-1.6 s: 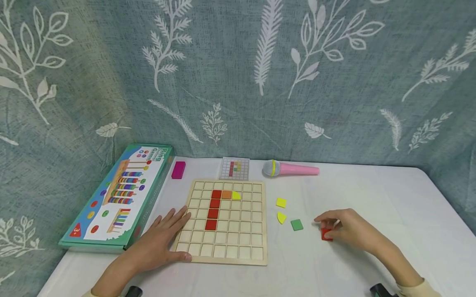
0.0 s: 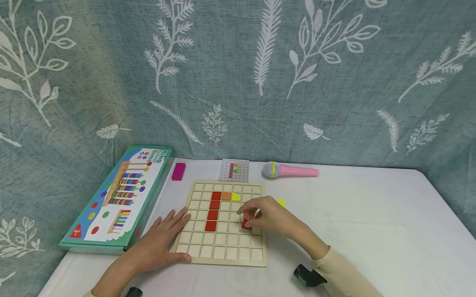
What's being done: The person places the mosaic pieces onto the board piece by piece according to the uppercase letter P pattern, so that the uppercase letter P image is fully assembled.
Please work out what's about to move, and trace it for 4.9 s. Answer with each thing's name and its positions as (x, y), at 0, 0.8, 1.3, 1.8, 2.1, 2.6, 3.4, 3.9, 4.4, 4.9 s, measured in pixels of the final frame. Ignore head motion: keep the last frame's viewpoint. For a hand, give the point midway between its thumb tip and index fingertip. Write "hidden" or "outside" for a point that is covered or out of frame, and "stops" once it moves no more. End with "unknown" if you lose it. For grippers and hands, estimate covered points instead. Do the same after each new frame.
red square tile: (246, 224) (215, 234) stops
green square tile: (300, 220) (300, 220) (300, 220) (300, 220) (300, 220) (300, 220) (302, 222) (300, 226) (263, 218) (238, 214)
right hand: (232, 217) (201, 226) (200, 228) (205, 225) (228, 215) (270, 210) (285, 218) (283, 217) (248, 212) (222, 207)

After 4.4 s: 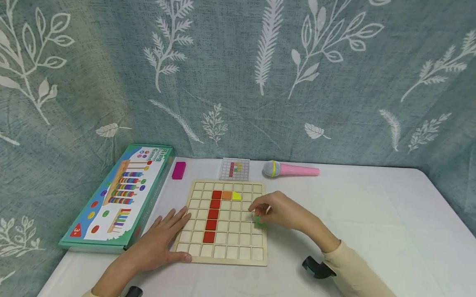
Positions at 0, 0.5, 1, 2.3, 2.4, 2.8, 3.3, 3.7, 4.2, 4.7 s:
green square tile: (259, 222) (234, 217) (223, 215) stops
yellow quarter-circle tile: (282, 218) (282, 218) (282, 218) (282, 218) (282, 218) (282, 217) (274, 220) (272, 217) (253, 211) (235, 214)
right hand: (245, 215) (219, 209) (208, 208) (253, 205) (260, 207) (270, 214) (264, 216) (260, 214) (243, 204) (224, 206)

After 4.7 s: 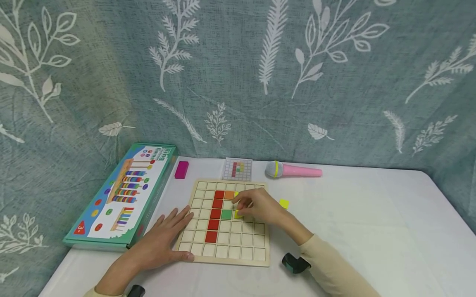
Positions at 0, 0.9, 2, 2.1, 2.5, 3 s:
yellow square tile: (284, 204) (284, 204) (283, 206) (282, 207) (270, 204) (248, 204)
right hand: (226, 207) (226, 206) (270, 201) (269, 200) (256, 197) (235, 196)

